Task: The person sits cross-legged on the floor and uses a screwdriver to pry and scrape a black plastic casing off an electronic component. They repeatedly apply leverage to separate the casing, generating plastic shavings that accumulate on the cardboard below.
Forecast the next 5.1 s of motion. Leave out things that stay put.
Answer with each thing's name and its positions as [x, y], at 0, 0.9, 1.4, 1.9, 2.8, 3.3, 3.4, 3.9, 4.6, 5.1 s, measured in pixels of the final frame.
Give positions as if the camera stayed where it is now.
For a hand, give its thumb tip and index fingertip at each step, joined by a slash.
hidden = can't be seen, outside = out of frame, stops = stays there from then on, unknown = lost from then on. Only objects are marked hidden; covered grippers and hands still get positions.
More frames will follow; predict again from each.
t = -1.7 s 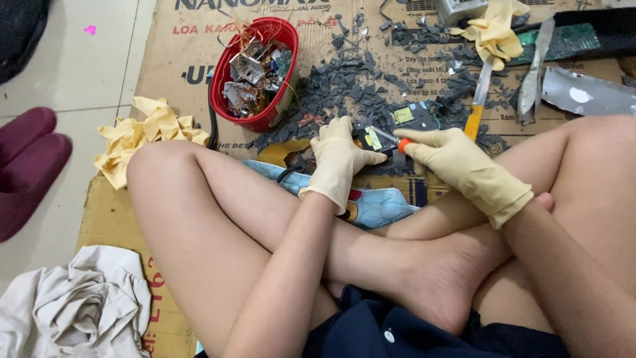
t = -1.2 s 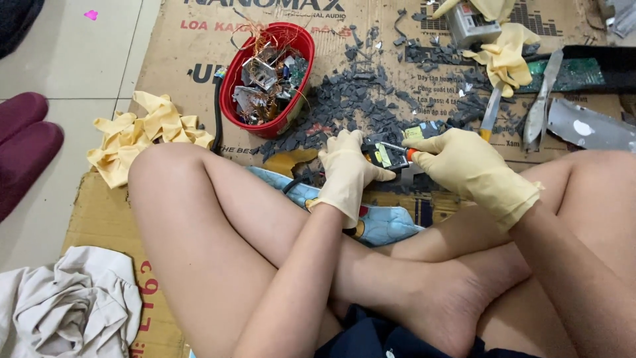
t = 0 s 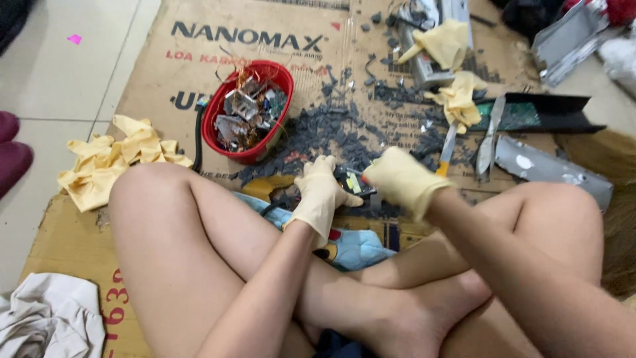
orange-handled screwdriver: [367, 178] [351, 175] [375, 169] [369, 174] [360, 182] [354, 191] [355, 191] [354, 192] [359, 189] [359, 191]
black-cased electronic component: [358, 182] [372, 168] [364, 176] [355, 176] [373, 174] stops
left hand: [355, 208]/[336, 172] [340, 181]/[335, 164] [361, 201]/[335, 165] [358, 200]/[336, 168] [360, 202]/[337, 168] [345, 167]/[337, 162] [356, 166]/[342, 165] [343, 158]/[340, 154] [337, 151]/[330, 151] [322, 149]/[323, 143]
right hand: [387, 181]/[385, 182] [338, 190]/[347, 199] [380, 174]/[375, 169] [360, 163]/[367, 165] [374, 194]/[367, 171] [364, 197]/[359, 173] [363, 198]/[359, 172] [363, 203]/[360, 181] [361, 194]/[358, 180] [362, 194]/[357, 178]

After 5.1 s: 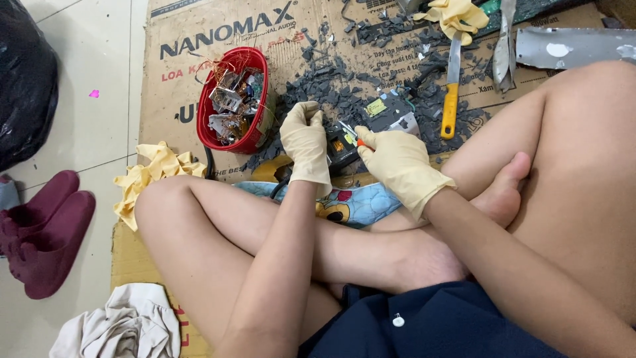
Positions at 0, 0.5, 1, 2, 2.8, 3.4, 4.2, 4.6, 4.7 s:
orange-handled screwdriver: [361, 144] hidden hidden [369, 112] [367, 116] [372, 124] [388, 137] stops
left hand: [318, 113]/[317, 107] [314, 111]/[316, 104] [308, 108]/[313, 101] [367, 141]/[331, 89] [364, 164]/[336, 127] stops

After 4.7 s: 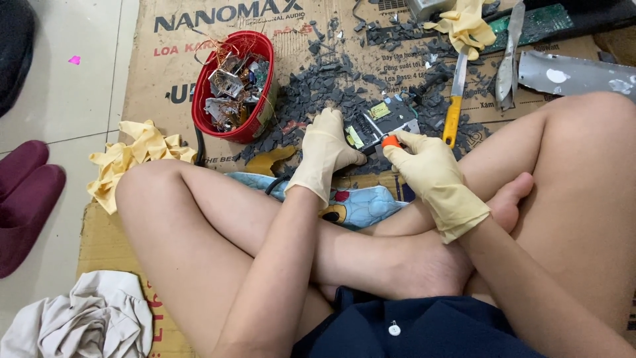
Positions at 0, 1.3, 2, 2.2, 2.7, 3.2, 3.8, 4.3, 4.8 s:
orange-handled screwdriver: [391, 142] [399, 132] [398, 126] [400, 132] [395, 143] [396, 141] [402, 131] [399, 110] [389, 107]
black-cased electronic component: [374, 125] [387, 123] [384, 123] [383, 123] [382, 125] [386, 124] [383, 123] stops
left hand: [360, 164]/[338, 124] [368, 154]/[359, 120] [362, 153]/[358, 117] [360, 152]/[357, 118] [367, 152]/[352, 121] [378, 122]/[366, 116] [379, 143]/[343, 104] [380, 155]/[355, 123] [376, 149]/[357, 116]
right hand: [391, 149]/[395, 137] [401, 127]/[402, 113] [408, 119]/[410, 100] [409, 131]/[412, 109] [398, 147]/[403, 122] [395, 147]/[398, 121] [400, 139]/[401, 116] [404, 122]/[414, 118] [392, 118]/[403, 114]

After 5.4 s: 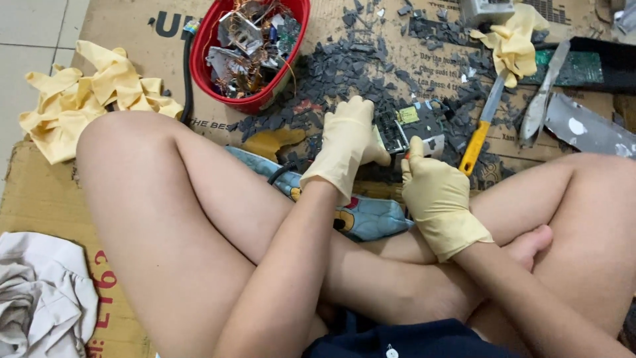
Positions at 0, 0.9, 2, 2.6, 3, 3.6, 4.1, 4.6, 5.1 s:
orange-handled screwdriver: [408, 155] [411, 135] [408, 154] stops
black-cased electronic component: [396, 131] [393, 130] [408, 137] [408, 139] [404, 138] stops
left hand: [387, 164]/[367, 121] [384, 163]/[368, 123] [392, 135]/[375, 105] [394, 120]/[387, 109] [396, 118]/[386, 109] [395, 123]/[390, 111] [389, 101]/[391, 108] [391, 117]/[393, 106] [390, 116]/[393, 109]
right hand: [408, 163]/[418, 141] [414, 140]/[426, 150] [407, 163]/[415, 137] stops

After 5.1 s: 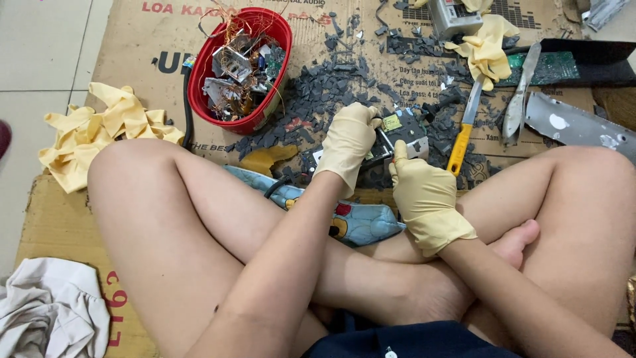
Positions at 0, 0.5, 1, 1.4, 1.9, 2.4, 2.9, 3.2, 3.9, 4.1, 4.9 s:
orange-handled screwdriver: [395, 157] [396, 157] [415, 161] [419, 157] [413, 156] [423, 154] [425, 154] [423, 155] [423, 166] [422, 167] [417, 141]
black-cased electronic component: [385, 138] [384, 140] [382, 138] [382, 138] [382, 138] [386, 143] [391, 147] [398, 146] [381, 145] [378, 145] [373, 137]
left hand: [376, 122]/[378, 115] [372, 116]/[375, 115] [365, 100]/[366, 109] [374, 112]/[374, 115] [368, 89]/[341, 60] [382, 147]/[368, 134] [388, 154]/[374, 135] [391, 183]/[377, 135] [378, 177]/[338, 118] [384, 166]/[340, 133] [380, 170]/[346, 127]
right hand: [394, 168]/[399, 141] [393, 168]/[400, 140] [406, 172]/[413, 148] [411, 166]/[421, 144] [410, 164]/[418, 144] [416, 163]/[428, 142] [416, 161]/[425, 143] [418, 162]/[424, 148] [411, 183]/[418, 148] [418, 182]/[413, 150] [422, 142]/[420, 138]

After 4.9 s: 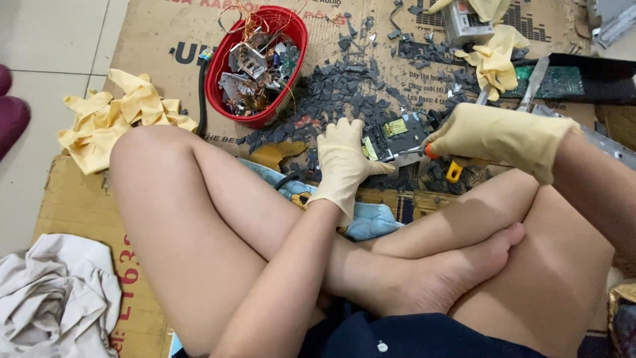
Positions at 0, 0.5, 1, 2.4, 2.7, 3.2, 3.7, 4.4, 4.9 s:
orange-handled screwdriver: [430, 149] [421, 150] [408, 165] [406, 169] [406, 168] [399, 166] [425, 145] [407, 147] [410, 149]
black-cased electronic component: [388, 141] [385, 137] [379, 138] [383, 137] [384, 137] [389, 140] [394, 144] [420, 134] [432, 140]
left hand: [390, 174]/[360, 129] [384, 176]/[364, 132] [371, 171]/[360, 132] [372, 173]/[361, 133] [373, 172]/[361, 133] [379, 171]/[367, 128] [391, 157]/[365, 122] [387, 145]/[378, 135] [389, 154]/[382, 140]
right hand: [435, 151]/[433, 147] [420, 141]/[427, 149] [413, 174]/[413, 165] [398, 173]/[406, 163] [402, 176]/[405, 159] [398, 179]/[400, 155] [427, 152]/[430, 132] [414, 150]/[411, 141] [419, 154]/[413, 145]

